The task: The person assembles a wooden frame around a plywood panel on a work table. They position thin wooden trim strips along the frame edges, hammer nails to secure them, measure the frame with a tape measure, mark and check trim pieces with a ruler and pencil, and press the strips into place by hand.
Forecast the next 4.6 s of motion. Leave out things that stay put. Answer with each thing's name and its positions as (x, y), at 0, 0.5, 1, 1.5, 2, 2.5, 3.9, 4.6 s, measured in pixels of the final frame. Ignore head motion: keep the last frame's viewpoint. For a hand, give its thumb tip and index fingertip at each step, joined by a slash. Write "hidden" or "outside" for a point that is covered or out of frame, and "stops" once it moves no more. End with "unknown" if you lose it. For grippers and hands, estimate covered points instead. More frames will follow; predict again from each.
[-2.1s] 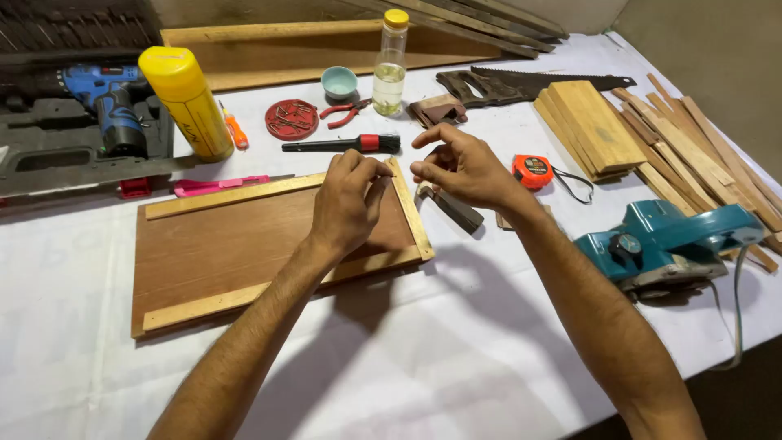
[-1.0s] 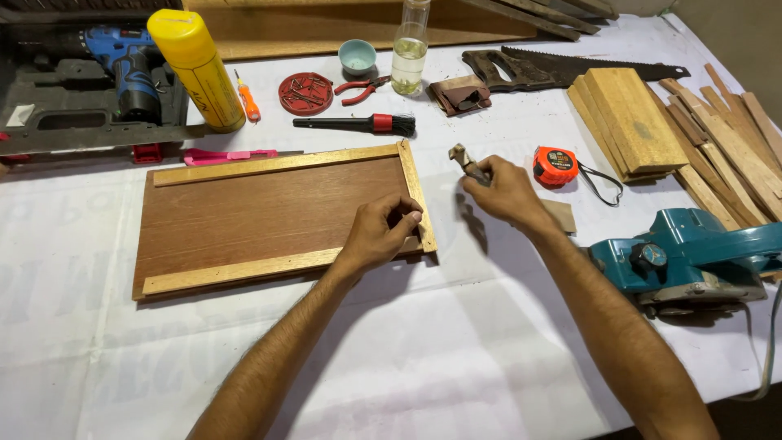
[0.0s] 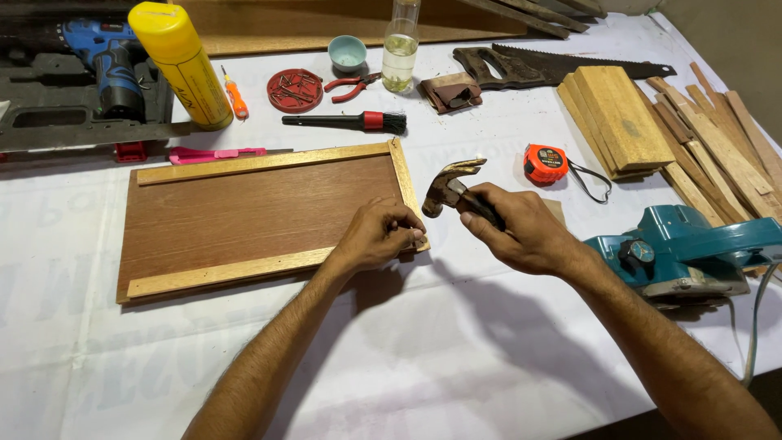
claw hammer with black handle: (467, 200) (465, 203) (459, 205) (456, 207) (462, 206) (456, 218) (471, 200) (481, 205)
left hand: (420, 235)/(417, 233) (419, 234)/(416, 234) (420, 234)/(415, 233) (421, 239)/(414, 234) (420, 241)/(413, 236) (422, 250)/(418, 228) (424, 256)/(415, 207) (422, 255)/(412, 205)
right hand: (467, 220)/(469, 209) (462, 221)/(466, 214) (458, 225)/(462, 220) (457, 227)/(460, 219) (460, 226)/(461, 212) (455, 234)/(457, 226) (467, 215)/(470, 223) (472, 222)/(472, 204)

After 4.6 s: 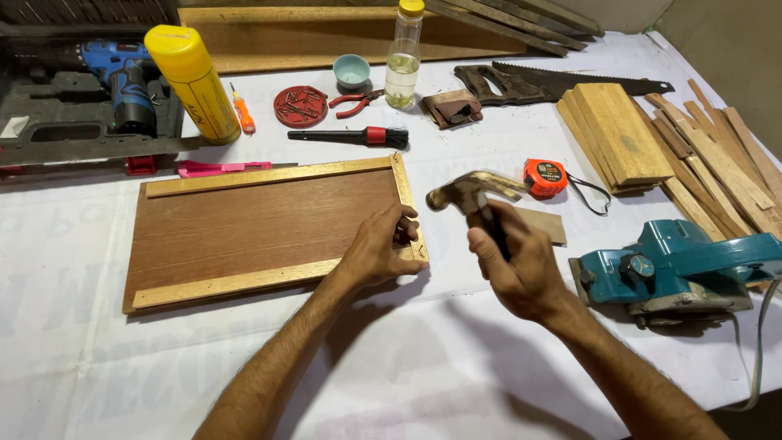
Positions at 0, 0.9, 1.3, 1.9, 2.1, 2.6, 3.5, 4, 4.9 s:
claw hammer with black handle: (481, 216) (471, 213) (461, 213) stops
orange tape measure: (545, 177) (545, 177) (545, 177) (545, 177) (545, 177) (545, 177) (545, 177) (545, 177) (482, 145)
left hand: (424, 265)/(414, 216) (406, 255)/(404, 222) (393, 262)/(382, 248) (395, 266)/(383, 253) (394, 269)/(383, 254) (248, 235)/(232, 221) (281, 135)/(275, 126) (459, 146)/(454, 135) (460, 132)/(461, 133)
right hand: (472, 233)/(472, 215) (469, 226)/(482, 204) (410, 217)/(422, 201) (412, 226)/(419, 210) (412, 229)/(420, 207) (308, 190)/(319, 170) (337, 128)/(350, 121) (509, 146)/(521, 140) (470, 153)/(477, 117)

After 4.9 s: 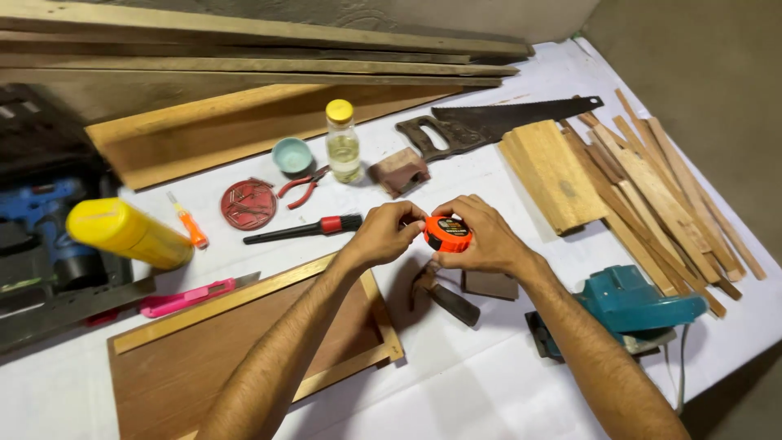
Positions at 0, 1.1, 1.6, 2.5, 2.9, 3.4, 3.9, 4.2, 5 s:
orange tape measure: (447, 232) (399, 238) (404, 246) (361, 262) (313, 270) (307, 272) (295, 289) (275, 295) (269, 301)
left hand: (423, 225)/(424, 221) (292, 279)/(291, 276) (296, 283)/(296, 277) (252, 295)/(254, 291) (203, 310)/(200, 302) (201, 312)/(201, 304) (160, 327)/(165, 331) (89, 356)/(96, 351) (92, 360)/(97, 357)
right hand: (437, 259)/(438, 219) (382, 253)/(380, 237) (387, 265)/(386, 249) (342, 284)/(344, 265) (296, 292)/(300, 273) (290, 285)/(301, 273) (265, 291)/(282, 281) (245, 296)/(255, 291) (243, 306)/(255, 298)

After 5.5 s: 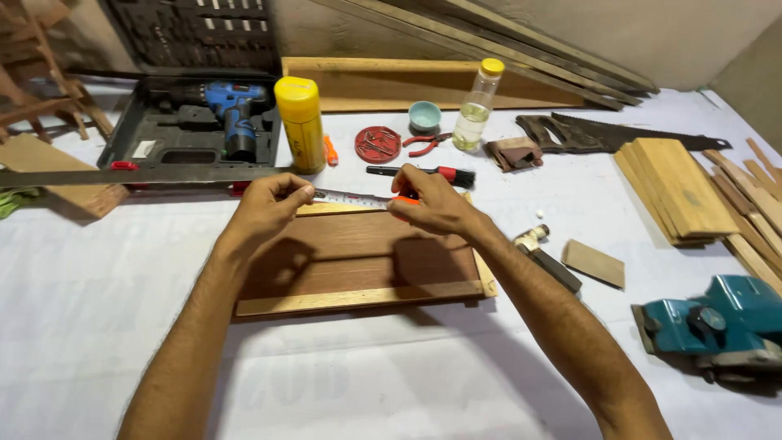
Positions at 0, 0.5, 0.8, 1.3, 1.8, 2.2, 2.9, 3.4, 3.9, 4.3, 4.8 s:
orange tape measure: (407, 200) (503, 214) (555, 196) (550, 205) (561, 208) stops
left hand: (313, 190)/(315, 195) (493, 210)/(497, 198) (530, 195)/(532, 182) (529, 197)/(529, 186) (394, 183)/(391, 169) (251, 209)/(248, 195) (243, 214)/(242, 205) (246, 208)/(244, 191) (369, 211)/(370, 195) (460, 299)/(453, 278) (464, 307)/(453, 294)
right hand: (391, 207)/(402, 193) (494, 225)/(514, 196) (542, 199)/(569, 178) (539, 198)/(563, 178) (435, 182)/(444, 162) (357, 212)/(354, 188) (356, 213)/(351, 201) (362, 211)/(360, 188) (490, 222)/(496, 206) (508, 294)/(504, 276) (504, 296)/(501, 292)

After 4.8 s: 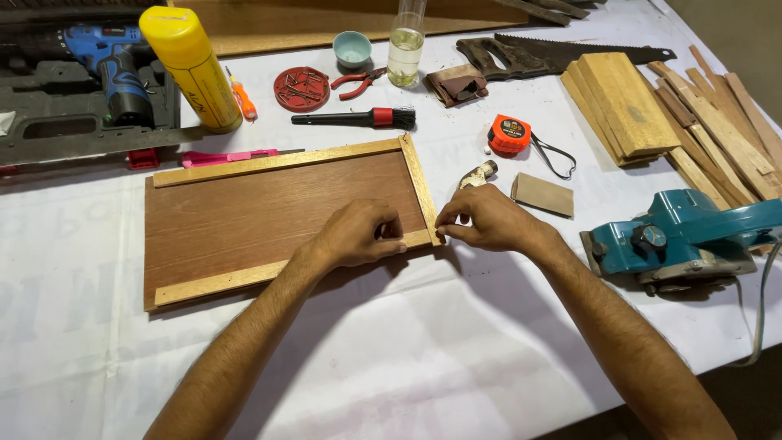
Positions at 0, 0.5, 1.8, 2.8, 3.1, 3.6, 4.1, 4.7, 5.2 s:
claw hammer with black handle: (480, 183) (480, 183) (489, 222) (491, 216) (499, 221) stops
left hand: (403, 250)/(391, 238) (402, 251)/(387, 241) (416, 241)/(425, 206) (414, 242)/(425, 208) (398, 225)/(395, 201) (261, 281)/(247, 256) (237, 289)/(225, 266) (330, 188)/(325, 160) (574, 128)/(571, 102)
right hand: (443, 233)/(439, 229) (459, 216)/(464, 204) (479, 232)/(480, 231) (482, 228)/(492, 206) (457, 204)/(464, 185) (315, 268)/(303, 236) (322, 262)/(312, 244) (417, 198)/(402, 132) (685, 140)/(687, 78)

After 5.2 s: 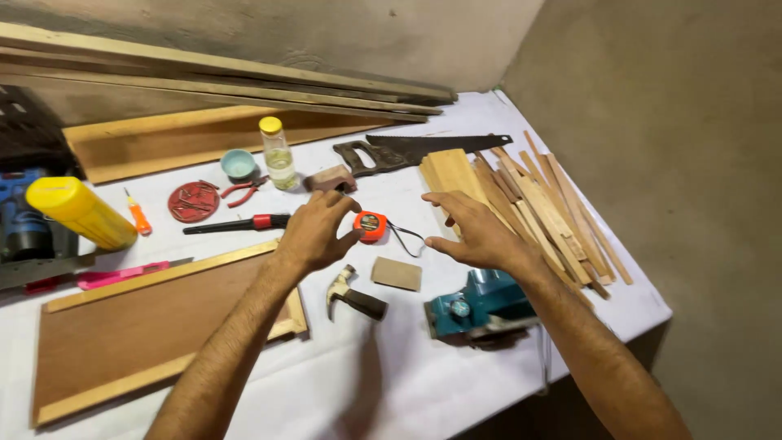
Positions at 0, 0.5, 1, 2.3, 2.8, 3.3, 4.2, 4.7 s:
thin wooden trim strip: hidden hidden hidden (546, 213) (573, 179) (574, 169) (566, 194) (487, 184)
left hand: (359, 234)/(355, 213) (494, 221)/(485, 197) (521, 217)/(515, 199) (550, 272)/(546, 233) (578, 181)/(571, 183) (583, 172)/(580, 166) (560, 150)/(570, 157) (490, 165)/(483, 156)
right hand: (428, 245)/(423, 197) (608, 217)/(616, 186) (623, 206)/(630, 186) (562, 243)/(560, 236) (601, 208)/(601, 203) (610, 199)/(604, 197) (573, 233)/(576, 231) (511, 219)/(509, 220)

